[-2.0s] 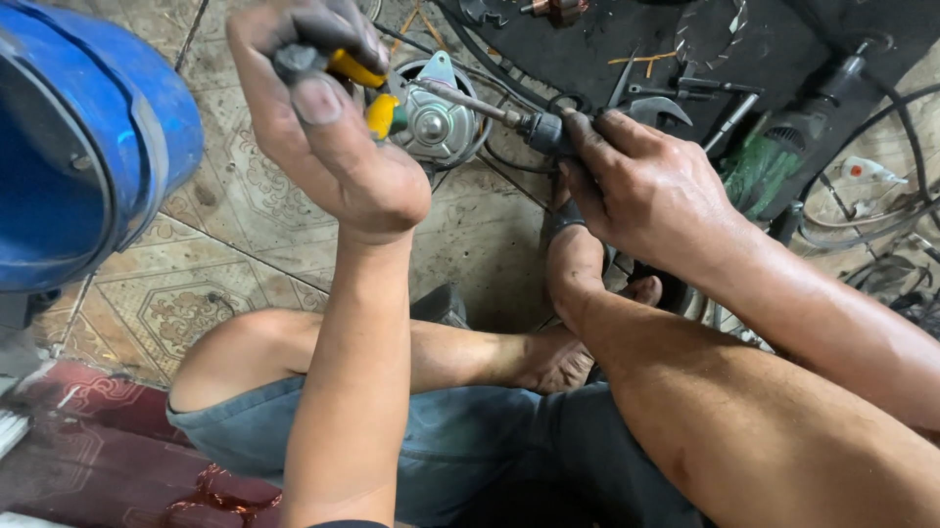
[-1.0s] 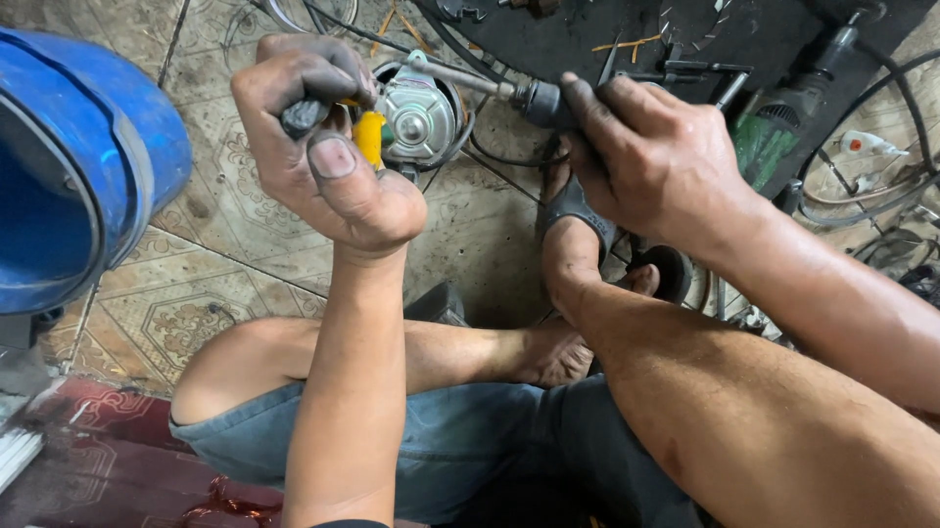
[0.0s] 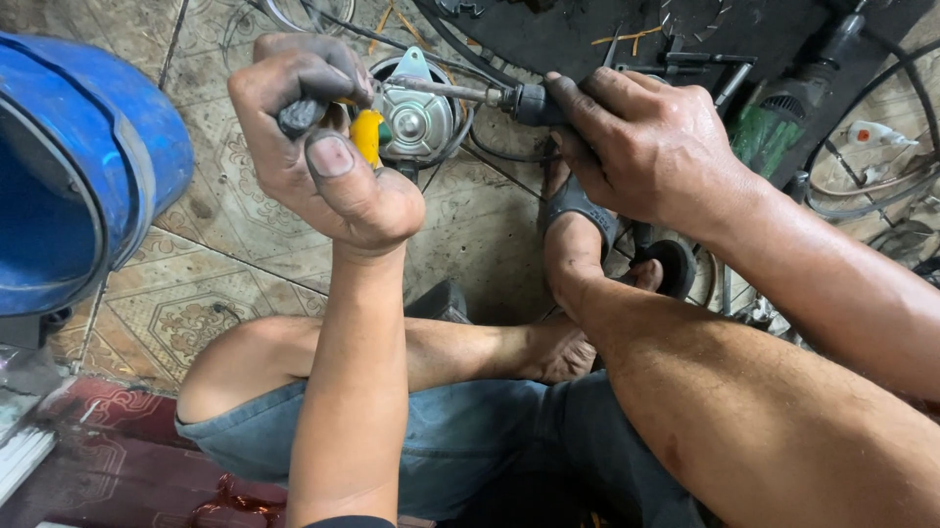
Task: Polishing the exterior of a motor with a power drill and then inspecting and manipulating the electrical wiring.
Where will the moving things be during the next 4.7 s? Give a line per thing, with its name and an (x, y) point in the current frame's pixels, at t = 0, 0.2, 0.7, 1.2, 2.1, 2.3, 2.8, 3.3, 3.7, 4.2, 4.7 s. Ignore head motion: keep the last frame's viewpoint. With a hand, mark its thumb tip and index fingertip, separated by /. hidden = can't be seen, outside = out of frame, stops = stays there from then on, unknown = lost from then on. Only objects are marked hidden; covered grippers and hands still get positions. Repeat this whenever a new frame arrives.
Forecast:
soldering iron: (535, 104) (535, 106) (544, 108) (529, 89) (538, 92) (534, 94) (538, 100) (543, 104) (567, 90) (578, 85) (555, 99)
yellow-handled pliers: (366, 126) (367, 126) (370, 126) (375, 126) (380, 132) (383, 132) (385, 133) (382, 135) stops
left hand: (320, 144)/(343, 96) (323, 142)/(343, 95) (330, 141)/(349, 95) (334, 147)/(352, 93) (343, 148)/(362, 101) (343, 148)/(362, 101) (349, 147)/(365, 102) (348, 154)/(364, 108) stops
right hand: (577, 133)/(556, 75) (573, 130)/(556, 79) (585, 132)/(566, 83) (570, 114)/(549, 61) (584, 114)/(562, 64) (582, 115)/(557, 63) (583, 123)/(560, 70) (586, 127)/(566, 75) (608, 115)/(590, 63) (604, 109)/(600, 58) (586, 129)/(574, 71)

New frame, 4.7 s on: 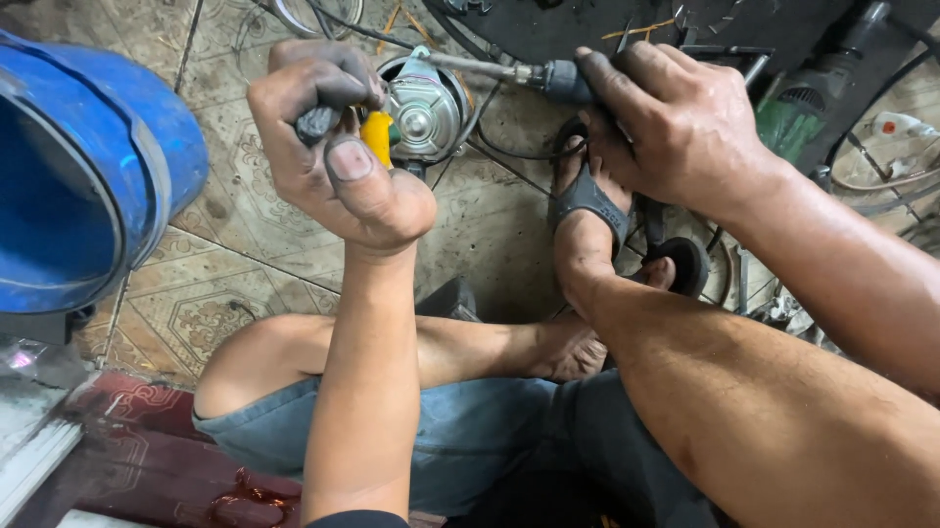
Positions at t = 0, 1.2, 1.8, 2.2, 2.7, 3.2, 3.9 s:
soldering iron: (562, 81) (606, 39) (610, 42) stops
right hand: (596, 112)/(583, 50) (630, 91)/(635, 12) (634, 90)/(637, 16) (637, 94)/(638, 18) stops

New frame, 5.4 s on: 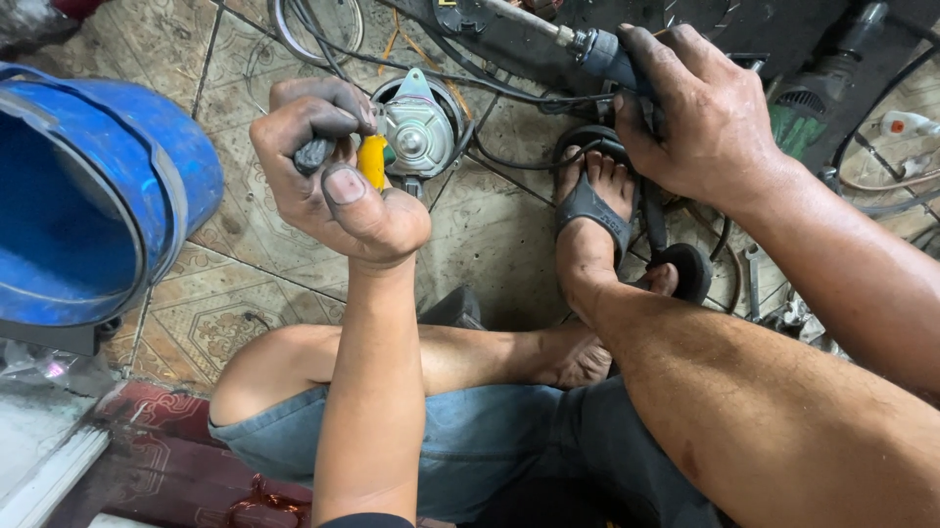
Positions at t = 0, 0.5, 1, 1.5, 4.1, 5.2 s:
soldering iron: (601, 51) (625, 25) (623, 29) (629, 29) hidden hidden
yellow-handled pliers: (370, 150) (375, 151) (372, 155) (368, 161) (323, 221) (323, 221)
small silver motor: (416, 136) (416, 136) (416, 136) (416, 136) (417, 124) (397, 213)
left hand: (331, 172)/(346, 129) (336, 172)/(349, 130) (334, 176)/(349, 133) (328, 187)/(340, 139) (447, 160)/(359, 92) (446, 221)/(344, 184)
right hand: (629, 98)/(629, 26) (651, 85)/outside (649, 88)/outside (654, 83)/outside outside (480, 139)/(433, 87)

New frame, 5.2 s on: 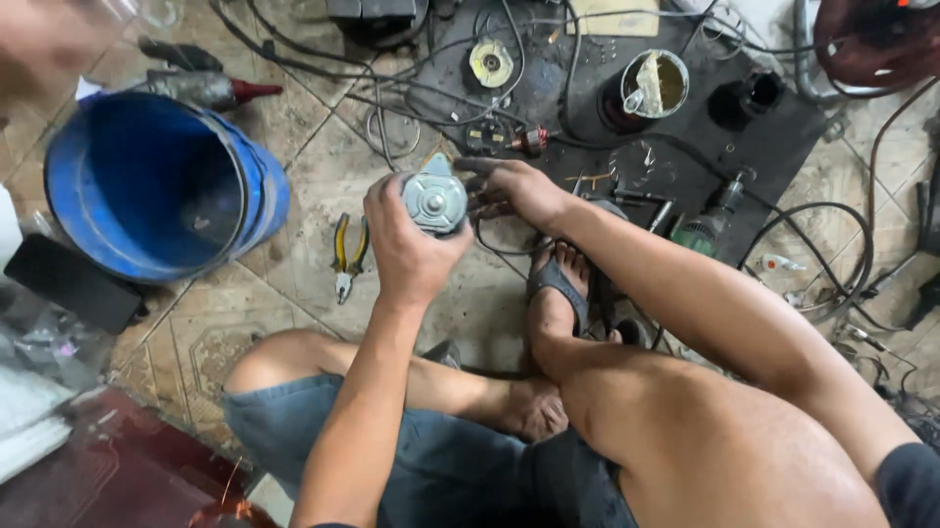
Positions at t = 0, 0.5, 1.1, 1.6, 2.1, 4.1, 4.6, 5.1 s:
small silver motor: (435, 202) (460, 228) (473, 243) (499, 233) (477, 251) outside outside outside
left hand: (461, 224)/(411, 173) (499, 257)/(436, 214) (518, 277)/(456, 230) (516, 323)/(444, 233) (495, 309)/(467, 259) unknown
right hand: (487, 189)/(460, 163) (496, 274)/(476, 173) (508, 279)/(496, 193) (535, 279)/(524, 189) (532, 291)/(513, 201) outside outside outside

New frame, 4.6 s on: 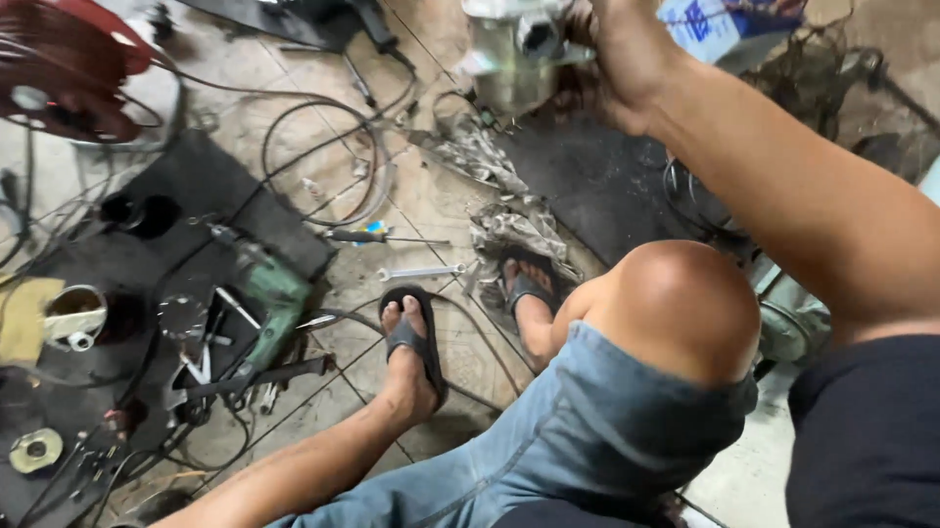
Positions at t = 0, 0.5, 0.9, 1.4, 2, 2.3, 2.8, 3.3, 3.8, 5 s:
small silver motor: (517, 51) (547, 51) (498, 122) (484, 103) (479, 85) (474, 77) stops
dirty rag: (499, 205) (499, 205) (499, 205) (499, 205) (499, 205) (526, 185) (529, 184) (510, 169) (516, 160) (538, 172)
right hand: outside/(522, 37) (559, 40)/(553, 80) (507, 124)/(505, 152) (513, 122)/(503, 156) (536, 126)/(535, 126) (534, 182)/(530, 174) (539, 181)/(543, 176) (525, 209)/(519, 193) (552, 165)/(545, 160) (560, 103)/(557, 105)

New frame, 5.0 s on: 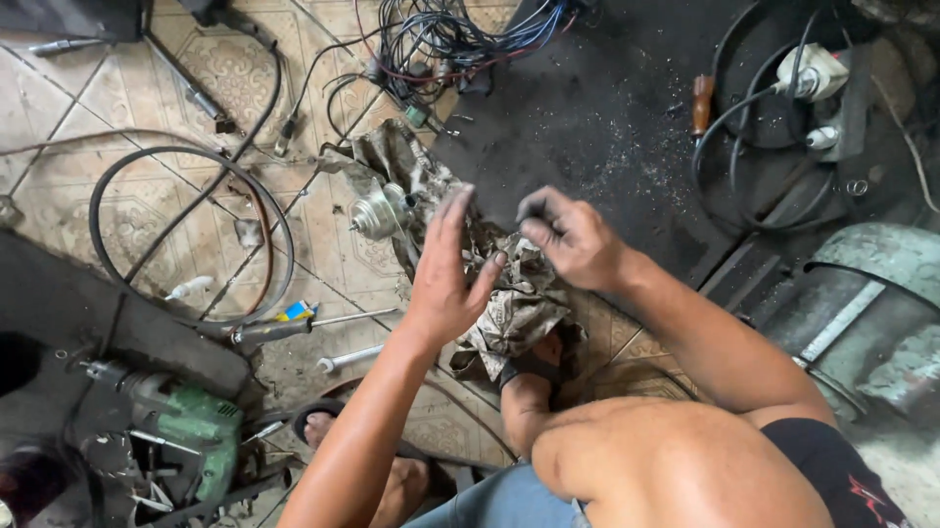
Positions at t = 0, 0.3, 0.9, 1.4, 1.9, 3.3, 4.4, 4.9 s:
dirty rag: (492, 279) (492, 279) (492, 279) (492, 279) (492, 279) (368, 375) (329, 409) (340, 398)
thin metal wire: (507, 239) (496, 243) (455, 316) hidden hidden hidden hidden hidden
left hand: (498, 251)/(469, 186) (448, 271)/(455, 267) (427, 311)/(417, 316) (206, 287)/(206, 245) outside (16, 386)/(9, 360) outside (80, 429)/(71, 410)
right hand: (524, 223)/(520, 219) (546, 211)/(542, 192) (526, 314)/(525, 304) (503, 337)/(498, 308) (492, 354)/(486, 327) (425, 395)/(415, 381) (393, 387)/(392, 381) (403, 367)/(402, 361)

